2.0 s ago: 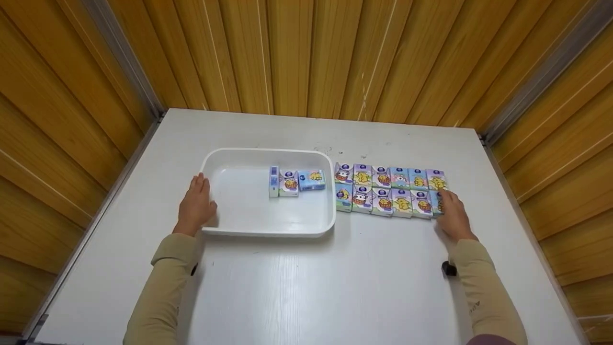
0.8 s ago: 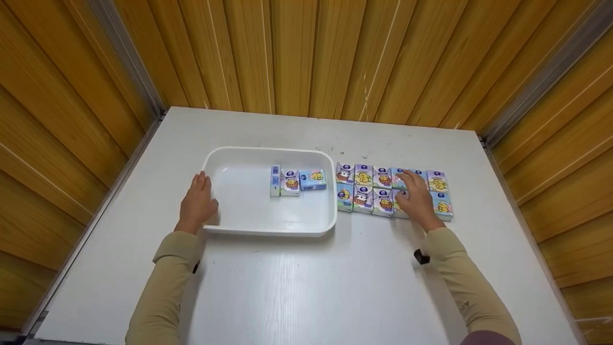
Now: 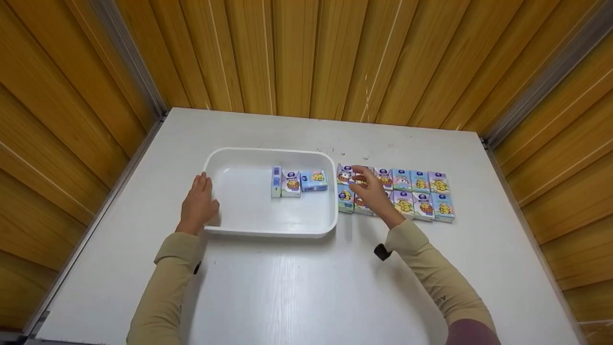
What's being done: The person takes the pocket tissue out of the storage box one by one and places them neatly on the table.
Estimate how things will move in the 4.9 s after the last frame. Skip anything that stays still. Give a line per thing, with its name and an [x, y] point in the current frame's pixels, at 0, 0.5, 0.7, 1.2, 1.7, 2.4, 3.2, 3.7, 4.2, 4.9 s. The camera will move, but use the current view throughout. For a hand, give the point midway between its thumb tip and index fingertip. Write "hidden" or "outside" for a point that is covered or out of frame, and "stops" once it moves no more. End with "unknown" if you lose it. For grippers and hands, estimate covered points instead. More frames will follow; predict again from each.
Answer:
blue tissue pack with yellow cartoon: [314, 180] [314, 180] [314, 180] [314, 180] [312, 179] [308, 177] [297, 177] stops
blue tissue pack with white and pink cartoon: [277, 181] [277, 181] [277, 181] [277, 181] [277, 181] [274, 181] [258, 179] stops
purple and white tissue pack: [291, 183] [291, 183] [291, 183] [291, 183] [291, 183] [288, 182] [273, 179] stops
right hand: [355, 178] [333, 172] [328, 173] [319, 182] unknown

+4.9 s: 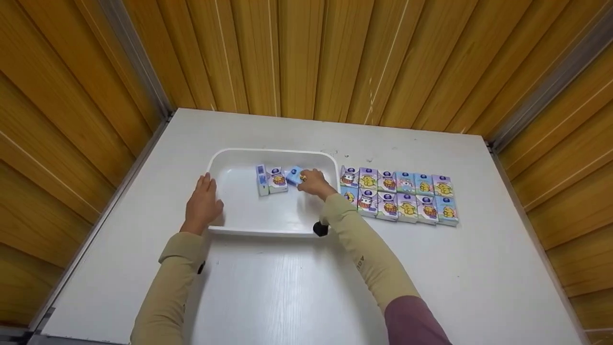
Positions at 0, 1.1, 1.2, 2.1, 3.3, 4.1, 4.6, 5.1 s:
blue tissue pack with yellow cartoon: [299, 177] [301, 180] [302, 181] [303, 194] [303, 196] [312, 184] [346, 177] [384, 173]
right hand: [303, 184] [307, 199] [308, 200] [317, 201] [314, 200] [321, 183] [356, 177] [396, 175]

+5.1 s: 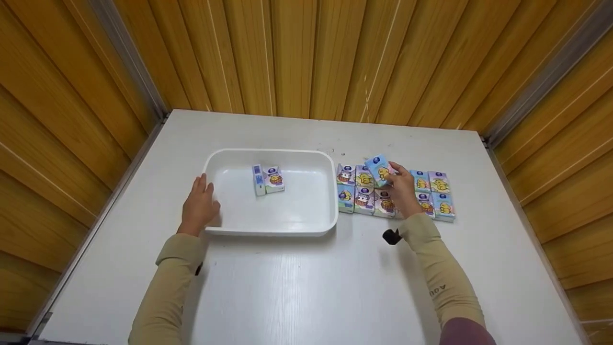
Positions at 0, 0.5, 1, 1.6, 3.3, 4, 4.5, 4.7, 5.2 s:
blue tissue pack with yellow cartoon: [380, 171] [413, 175] [444, 188] [465, 201] hidden [463, 209] stops
right hand: [392, 172] [427, 178] [461, 192] [480, 205] unknown

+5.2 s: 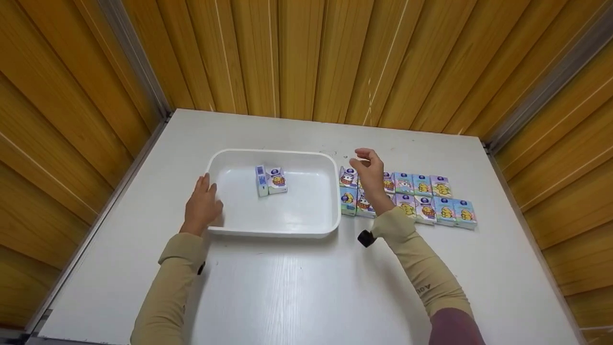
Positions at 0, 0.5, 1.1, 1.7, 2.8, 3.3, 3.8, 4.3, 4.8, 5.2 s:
blue tissue pack with white and pink cartoon: [262, 180] [262, 180] [262, 180] [262, 180] [262, 180] [261, 176] [265, 178] [283, 183] [301, 190] [302, 194]
purple and white tissue pack: [277, 179] [277, 179] [277, 179] [277, 179] [277, 179] [277, 179] [280, 180] [299, 182] [318, 185] [319, 185]
right hand: [358, 158] [333, 176] [333, 188] stops

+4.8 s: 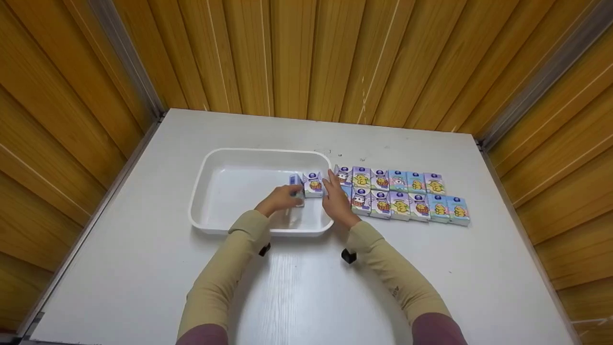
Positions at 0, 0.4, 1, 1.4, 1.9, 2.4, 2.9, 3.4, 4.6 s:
left hand: [309, 196] [307, 201] [286, 200] [254, 182] [221, 180] [211, 187] stops

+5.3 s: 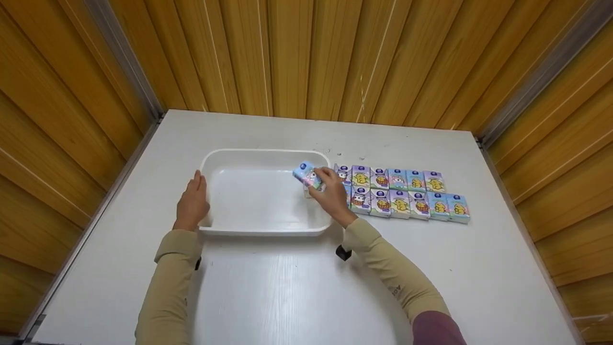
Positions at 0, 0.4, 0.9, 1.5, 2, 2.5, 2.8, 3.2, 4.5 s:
blue tissue pack with white and pink cartoon: [308, 176] [350, 162] [400, 173] [430, 197] [441, 208] [454, 219] [458, 223] [455, 228] [442, 228]
right hand: [316, 180] [356, 167] [405, 178] [435, 200] [448, 214] [459, 226] [464, 230] [460, 235] [448, 224]

